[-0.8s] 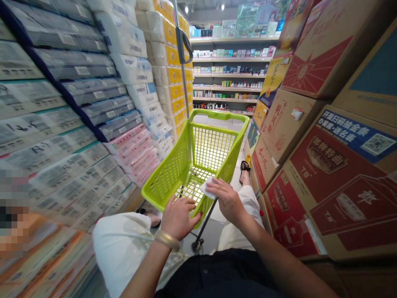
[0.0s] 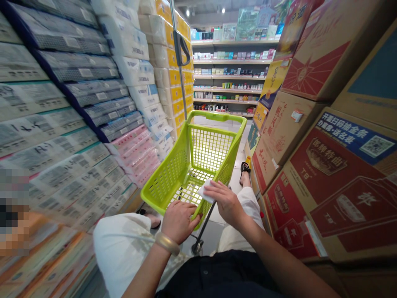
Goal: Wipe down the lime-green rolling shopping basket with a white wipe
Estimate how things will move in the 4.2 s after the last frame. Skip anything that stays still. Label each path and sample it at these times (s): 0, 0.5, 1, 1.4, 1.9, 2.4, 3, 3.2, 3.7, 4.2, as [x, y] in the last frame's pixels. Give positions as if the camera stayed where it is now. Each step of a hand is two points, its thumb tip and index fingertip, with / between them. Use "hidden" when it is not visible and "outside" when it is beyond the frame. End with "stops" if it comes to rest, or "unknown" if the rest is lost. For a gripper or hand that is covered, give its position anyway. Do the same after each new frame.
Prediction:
lime-green rolling shopping basket: [197, 168] [195, 168] [195, 168] [195, 168] [195, 168] [194, 168] [189, 173] stops
white wipe: [207, 190] [198, 202] [206, 188] [207, 186] [207, 186] [199, 199] [198, 189] [206, 178] [203, 183] [200, 186]
left hand: [200, 212]/[198, 215] [199, 213]/[195, 215] [200, 213]/[197, 215] [200, 213]/[197, 215] [199, 214]/[197, 216] [196, 216]/[194, 218] [195, 207]/[192, 199] [197, 202]/[195, 193] [193, 200]/[195, 199] [193, 201]/[194, 201]
right hand: [214, 197]/[201, 197] [210, 200]/[197, 203] [215, 194]/[202, 194] [215, 193]/[202, 193] [214, 193]/[200, 193] [211, 199]/[196, 200] [207, 192]/[194, 191] [211, 186]/[198, 184] [212, 187]/[198, 186] [211, 188]/[197, 187]

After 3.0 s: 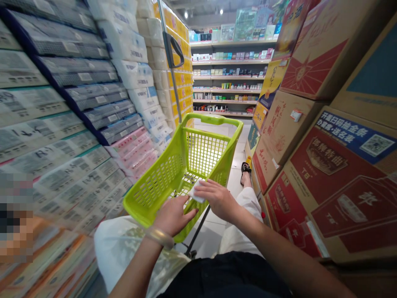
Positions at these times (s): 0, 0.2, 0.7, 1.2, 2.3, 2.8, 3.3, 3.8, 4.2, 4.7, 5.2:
lime-green rolling shopping basket: [189, 175] [188, 175] [187, 176] [188, 175] [188, 173] [189, 172] [188, 172] [193, 176] [200, 177] stops
white wipe: [198, 191] [206, 179] [203, 185] [200, 188] [195, 191] [199, 184] [199, 182] [206, 179] [205, 183] [213, 180] [204, 187]
left hand: [195, 209]/[192, 201] [197, 204]/[195, 195] [194, 202]/[195, 201] [193, 203]/[194, 203] [190, 205]/[191, 205] [185, 204]/[187, 204] [180, 207]/[181, 210] [176, 211]/[175, 214] [176, 210]/[173, 207] [195, 202]/[191, 198] [194, 202]/[188, 201]
right hand: [208, 193]/[194, 193] [212, 187]/[198, 186] [212, 188]/[198, 188] [211, 189]/[197, 189] [206, 193]/[192, 193] [208, 189]/[194, 187] [208, 187]/[195, 185] [211, 186]/[198, 181] [210, 190]/[196, 186] [217, 189]/[204, 183] [212, 194]/[200, 191]

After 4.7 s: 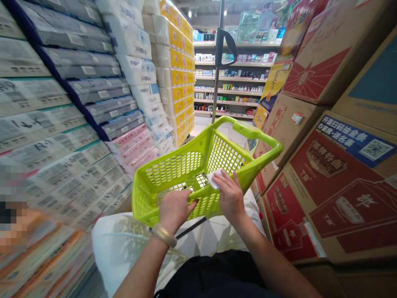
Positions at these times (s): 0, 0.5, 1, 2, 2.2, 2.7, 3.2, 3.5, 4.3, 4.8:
white wipe: [215, 179] [206, 185] [197, 195] [217, 181] [212, 185] [211, 186] [219, 181] [203, 193] [209, 187] [218, 182]
right hand: [219, 188]/[206, 181] [214, 193]/[202, 189] [210, 200]/[198, 196] [224, 189]/[210, 181] [221, 191]/[207, 184] [222, 190]/[208, 183] [224, 190]/[210, 181] [215, 196]/[200, 190] [220, 193]/[205, 186] [223, 189]/[210, 182]

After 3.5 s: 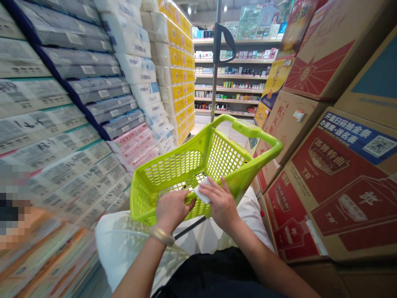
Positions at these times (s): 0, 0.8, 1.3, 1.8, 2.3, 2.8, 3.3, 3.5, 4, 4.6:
white wipe: [203, 191] [209, 185] [218, 180] [220, 177] [218, 179] [220, 178] [233, 172] [236, 170] [233, 173] [246, 168]
left hand: [193, 199]/[189, 196] [193, 200]/[188, 197] [192, 200]/[188, 198] [191, 200]/[188, 198] [189, 199]/[185, 196] [186, 198]/[182, 191] [191, 193]/[190, 174] [215, 192]/[213, 173] [216, 193]/[217, 177] [210, 187]/[213, 174]
right hand: [216, 193]/[200, 187] [220, 190]/[205, 184] [223, 187]/[210, 180] [225, 186]/[211, 178] [227, 186]/[213, 178] [230, 184]/[216, 176] [241, 180]/[227, 170] [242, 180]/[228, 169] [242, 180]/[228, 170] [251, 177]/[237, 167]

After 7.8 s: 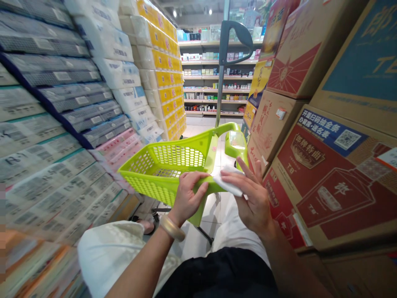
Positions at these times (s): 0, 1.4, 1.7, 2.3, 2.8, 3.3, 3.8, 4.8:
lime-green rolling shopping basket: [189, 168] [185, 168] [186, 167] [188, 168] [192, 168] [196, 168] [198, 167] [199, 167]
white wipe: [228, 180] [222, 189] [224, 184] [225, 182] [222, 184] [217, 182] [219, 181] [230, 176]
left hand: [208, 183]/[210, 179] [185, 180]/[192, 186] [184, 180]/[191, 186] [179, 179]/[186, 188] [173, 176]/[179, 189] [170, 178]/[180, 165] [211, 206]/[212, 172] [211, 203]/[206, 194]
right hand: [237, 183]/[224, 179] [229, 196]/[217, 190] [228, 194]/[217, 189] [229, 193]/[218, 187] [226, 194]/[214, 188] [226, 193]/[210, 184] [224, 194]/[209, 184] [231, 190]/[220, 181]

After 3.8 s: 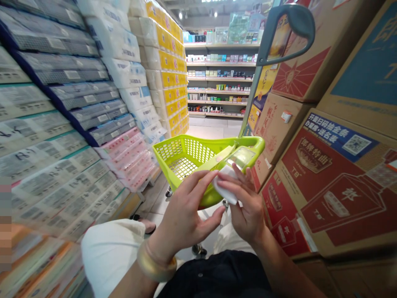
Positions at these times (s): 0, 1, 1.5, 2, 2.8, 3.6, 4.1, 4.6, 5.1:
lime-green rolling shopping basket: [205, 167] [205, 167] [204, 167] [201, 167] [198, 165] [192, 165] stops
white wipe: [226, 182] [237, 177] [233, 179] [225, 182] [202, 170] [218, 152] [232, 158] [237, 163] [236, 163]
left hand: [218, 207]/[219, 172] [216, 203]/[211, 194] [213, 201]/[209, 195] [206, 207]/[195, 198] [211, 189]/[194, 188] [204, 190]/[185, 191] [200, 191]/[182, 191] stops
right hand: [231, 195]/[216, 185] [237, 192]/[227, 182] [237, 189]/[226, 180] [235, 190]/[222, 180] [214, 171]/[196, 169] [221, 154]/[211, 157] [235, 164]/[222, 155] [238, 170]/[226, 159] [237, 170]/[225, 160]

